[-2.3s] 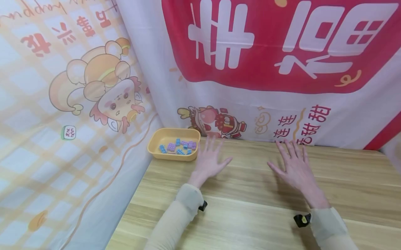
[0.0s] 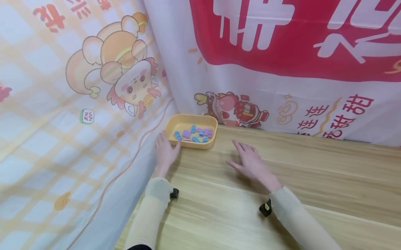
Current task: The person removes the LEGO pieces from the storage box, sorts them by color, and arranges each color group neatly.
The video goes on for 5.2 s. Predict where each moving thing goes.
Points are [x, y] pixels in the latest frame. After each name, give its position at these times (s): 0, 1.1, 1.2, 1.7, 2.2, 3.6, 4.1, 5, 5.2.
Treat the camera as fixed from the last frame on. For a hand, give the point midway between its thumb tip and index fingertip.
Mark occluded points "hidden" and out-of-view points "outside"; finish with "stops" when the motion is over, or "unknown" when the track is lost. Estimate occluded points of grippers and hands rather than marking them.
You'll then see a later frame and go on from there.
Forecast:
yellow plastic storage box: [191, 131] [192, 130] [192, 130] [194, 132] [201, 135] [213, 140] [217, 142] [226, 145] [227, 146]
left hand: [169, 135] [171, 127] [172, 127] [174, 129] [181, 133] [191, 139] [194, 141] [203, 144] [204, 145]
right hand: [227, 149] [209, 136] stops

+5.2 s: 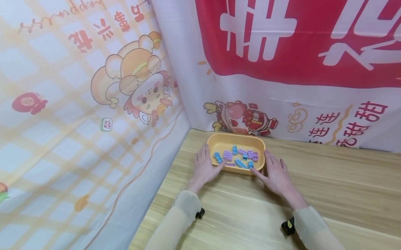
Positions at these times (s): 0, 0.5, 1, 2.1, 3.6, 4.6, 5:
yellow plastic storage box: [236, 153] [239, 156] [241, 159] [241, 161] stops
left hand: [213, 151] [215, 154] [217, 157] [217, 159] unknown
right hand: [255, 159] [258, 162] [261, 166] unknown

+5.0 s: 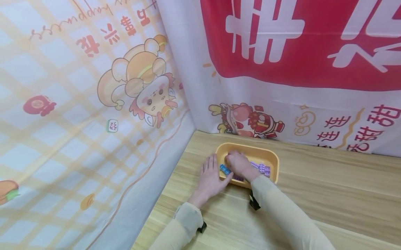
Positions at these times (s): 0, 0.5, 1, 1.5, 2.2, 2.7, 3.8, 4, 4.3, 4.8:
long blue LEGO brick: [225, 169] [225, 169] [225, 169] [225, 171] [228, 170] [230, 169] [231, 166] [231, 166] [232, 165] [240, 163]
right hand: [225, 166] [223, 166] [224, 169] [221, 170] [223, 171] [225, 168] [227, 167] [227, 167] [229, 165] [235, 163]

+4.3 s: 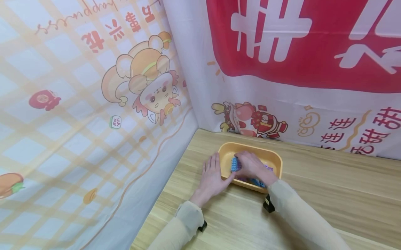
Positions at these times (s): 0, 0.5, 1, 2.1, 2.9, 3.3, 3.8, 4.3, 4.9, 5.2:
long blue LEGO brick: [234, 164] [242, 162] [252, 162] [283, 162] [302, 172] [304, 175] [297, 174] [294, 175] [295, 171] [295, 171]
right hand: [230, 164] [237, 162] [248, 162] [279, 161] [296, 171] [298, 174] [290, 173] [288, 174] [286, 167] [279, 159]

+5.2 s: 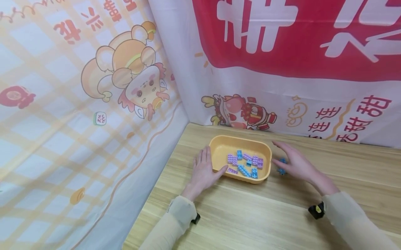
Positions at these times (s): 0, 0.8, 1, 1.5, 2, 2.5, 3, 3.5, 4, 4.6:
long blue LEGO brick: [244, 171] [244, 171] [244, 171] [244, 171] [244, 171] [244, 171] [244, 165] [249, 161] [260, 154] [281, 154]
right hand: [268, 150] [251, 154] [247, 155] [242, 165] [240, 170] [238, 170] [240, 165] [245, 160] [255, 156] [275, 154]

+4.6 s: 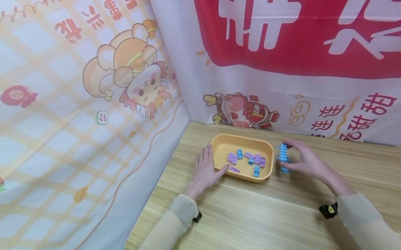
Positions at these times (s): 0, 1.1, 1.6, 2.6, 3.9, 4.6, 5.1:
long blue LEGO brick: [283, 153] [303, 168] stops
right hand: [278, 153] [298, 168] [298, 169] [296, 171] [250, 153] [239, 152] [235, 155]

